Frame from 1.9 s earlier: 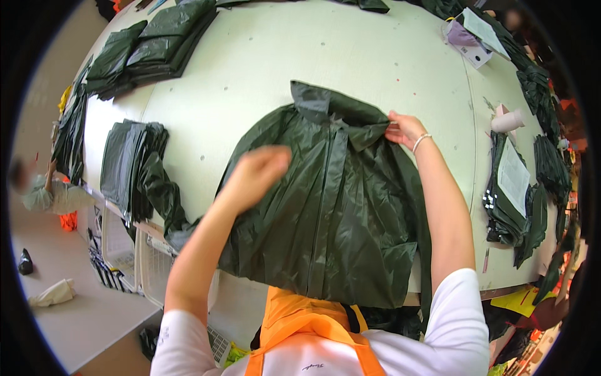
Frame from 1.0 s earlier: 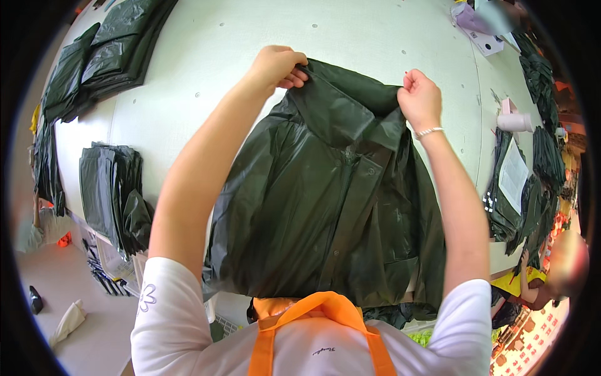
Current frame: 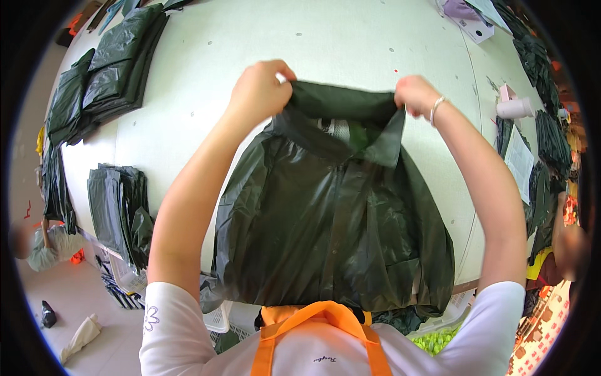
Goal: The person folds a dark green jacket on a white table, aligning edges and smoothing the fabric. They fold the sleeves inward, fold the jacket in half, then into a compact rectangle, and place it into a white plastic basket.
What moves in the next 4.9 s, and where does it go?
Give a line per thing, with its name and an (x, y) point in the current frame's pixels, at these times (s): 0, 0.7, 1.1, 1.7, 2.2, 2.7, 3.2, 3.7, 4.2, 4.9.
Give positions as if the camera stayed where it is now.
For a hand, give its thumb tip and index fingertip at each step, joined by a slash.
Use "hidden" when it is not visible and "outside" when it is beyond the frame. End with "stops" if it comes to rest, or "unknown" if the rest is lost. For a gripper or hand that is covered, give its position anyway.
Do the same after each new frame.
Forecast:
dark green jacket: (333, 216) (328, 230) (323, 229) (324, 242) (319, 230) (318, 236) (325, 227) (346, 206) (346, 196) (330, 195)
left hand: (284, 85)/(287, 80) (324, 161)/(306, 169) (318, 160)/(315, 170) (318, 171)/(307, 177) (312, 245)/(306, 256) (296, 248)/(299, 245) (250, 244)/(228, 224) (295, 179)/(276, 168) (341, 234)/(331, 241) (307, 287)/(303, 287)
right hand: (399, 101)/(398, 101) (333, 168)/(335, 165) (324, 169)/(325, 168) (319, 194)/(325, 191) (320, 253)/(320, 248) (308, 258)/(313, 254) (402, 254)/(418, 239) (401, 187)/(411, 178) (348, 241)/(351, 238) (336, 209)/(345, 207)

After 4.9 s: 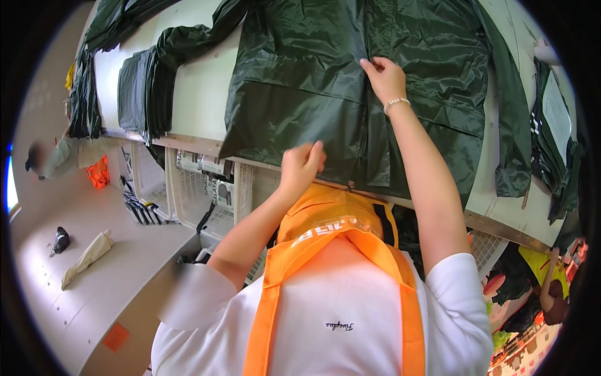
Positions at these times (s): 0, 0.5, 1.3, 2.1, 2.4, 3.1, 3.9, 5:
dark green jacket: (357, 52) (357, 74) (361, 91) (346, 78) (349, 96) (448, 212) (335, 120) (340, 102)
left hand: (323, 148)/(320, 153) (320, 166)/(329, 168) (348, 164)/(349, 167) (320, 182)/(303, 203) (424, 90)/(397, 59) outside (217, 206)/(211, 199) outside/(273, 3)
right hand: (363, 64)/(373, 70) (362, 179)/(363, 170) (371, 165)/(363, 160) (476, 75)/(487, 66) (420, 148)/(411, 115) (465, 280)/(465, 273) outside (487, 155)/(479, 169)

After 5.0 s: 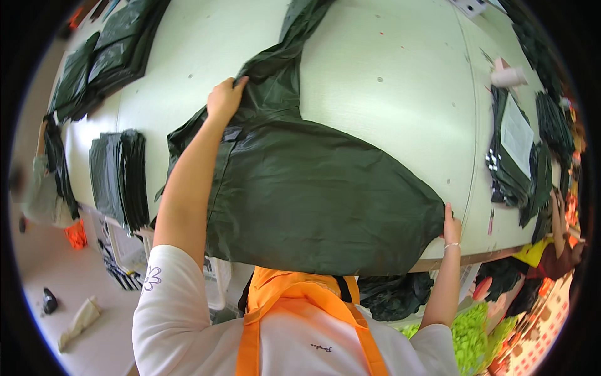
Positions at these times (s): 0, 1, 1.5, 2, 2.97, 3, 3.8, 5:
dark green jacket: (305, 188) (284, 163) (268, 172) (286, 180) (289, 185) (290, 184) (287, 141) (284, 140)
left hand: (247, 77)/(234, 87) (225, 216)/(199, 194) (173, 143)/(152, 131) (174, 182)/(158, 170) (178, 266)/(189, 265) (168, 263)/(180, 260) (163, 190)/(162, 190) (180, 194)/(173, 187)
right hand: (447, 206)/(441, 219) (369, 139)/(383, 118) (376, 87)/(391, 67) (385, 183)/(393, 164) (421, 275)/(424, 268) (430, 267)/(433, 260) (460, 187)/(455, 184) (407, 155)/(422, 142)

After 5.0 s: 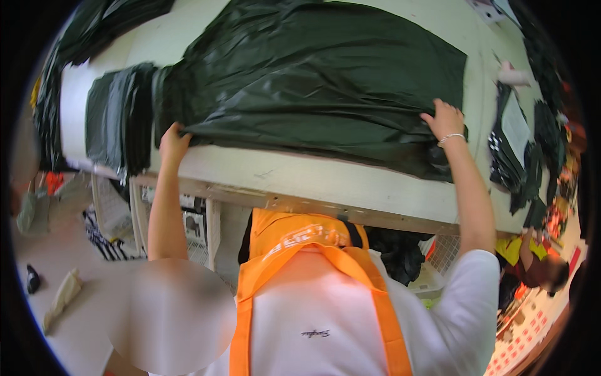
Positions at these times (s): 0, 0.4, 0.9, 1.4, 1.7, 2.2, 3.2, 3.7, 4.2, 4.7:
dark green jacket: (310, 89) (330, 92) (329, 89) (317, 94) (319, 95) (315, 121) (306, 141) (324, 145) (328, 144) (343, 142)
left hand: (188, 136)/(181, 128) (309, 114)/(314, 83) (262, 123)/(262, 83) (255, 4)/outside outside (225, 141)/(213, 118) (257, 161)/(244, 151) (214, 95)/(212, 79) (280, 118)/(267, 77) (282, 130)/(260, 88)
right hand: (427, 116)/(440, 108) (463, 143)/(461, 148) (427, 132)/(436, 112) (418, 43)/(409, 20) (419, 45)/(420, 35) (405, 166)/(410, 139) (532, 62)/(526, 46) (548, 266)/(546, 258) (473, 146)/(467, 153) (468, 149)/(479, 136)

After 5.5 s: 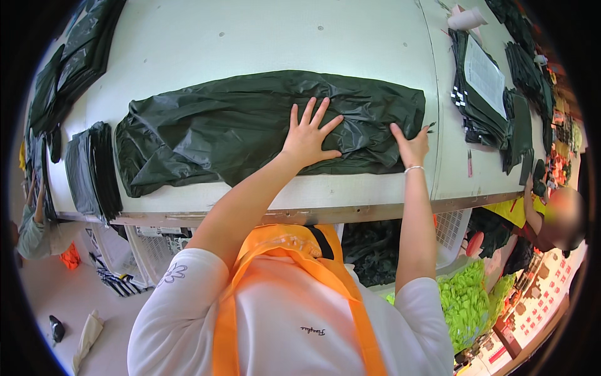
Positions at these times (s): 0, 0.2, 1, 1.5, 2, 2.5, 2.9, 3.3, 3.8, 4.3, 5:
dark green jacket: (272, 127) (273, 125) (207, 120) (215, 118) (204, 129) (179, 135) (183, 140) (192, 152) (167, 162) (168, 145) (164, 146)
folded dark green pants: (94, 23) (94, 23) (94, 23) (94, 23) (94, 23) (94, 23) (94, 23) (90, 41) (156, 91) (241, 120) (227, 125)
right hand: (392, 127)/(428, 127) (408, 126)/(412, 124) (294, 90)/(289, 71) (270, 102)/(278, 74) (246, 114)/(244, 89) (268, 89)/(271, 66) (167, 43)/(175, 47) (93, 51)/(99, 52) (200, 108)/(201, 102) (300, 143)/(302, 129) (244, 143)/(233, 113)

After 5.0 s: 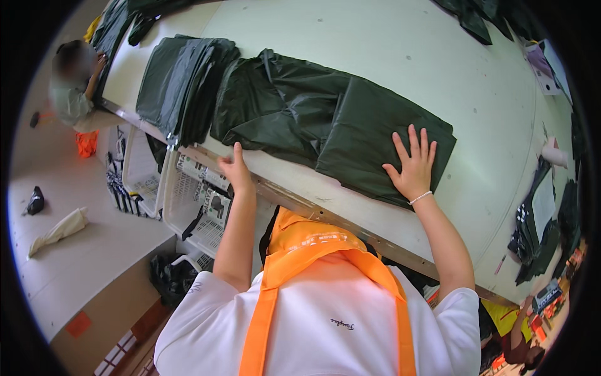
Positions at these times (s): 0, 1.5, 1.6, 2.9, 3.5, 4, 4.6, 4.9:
dark green jacket: (300, 113) (383, 196) (382, 198) (378, 189) (376, 195) (366, 111) (330, 101) (333, 97)
flat dark green storage pouch: (172, 86) (172, 86) (172, 86) (172, 86) (172, 86) (172, 86) (168, 90) (183, 83)
left hand: (237, 140)/(219, 146) (370, 217)/(379, 180) (367, 217)/(375, 181) (355, 220)/(320, 198) (349, 227)/(321, 203) (337, 160)/(338, 141) (192, 98)/(180, 89) (213, 102)/(208, 87)
right hand: (385, 163)/(394, 134) (408, 237)/(424, 221) (427, 229)/(450, 216) (408, 199)/(435, 188) (384, 223)/(429, 207) (316, 149)/(363, 129) (334, 148)/(349, 125) (337, 145)/(355, 115)

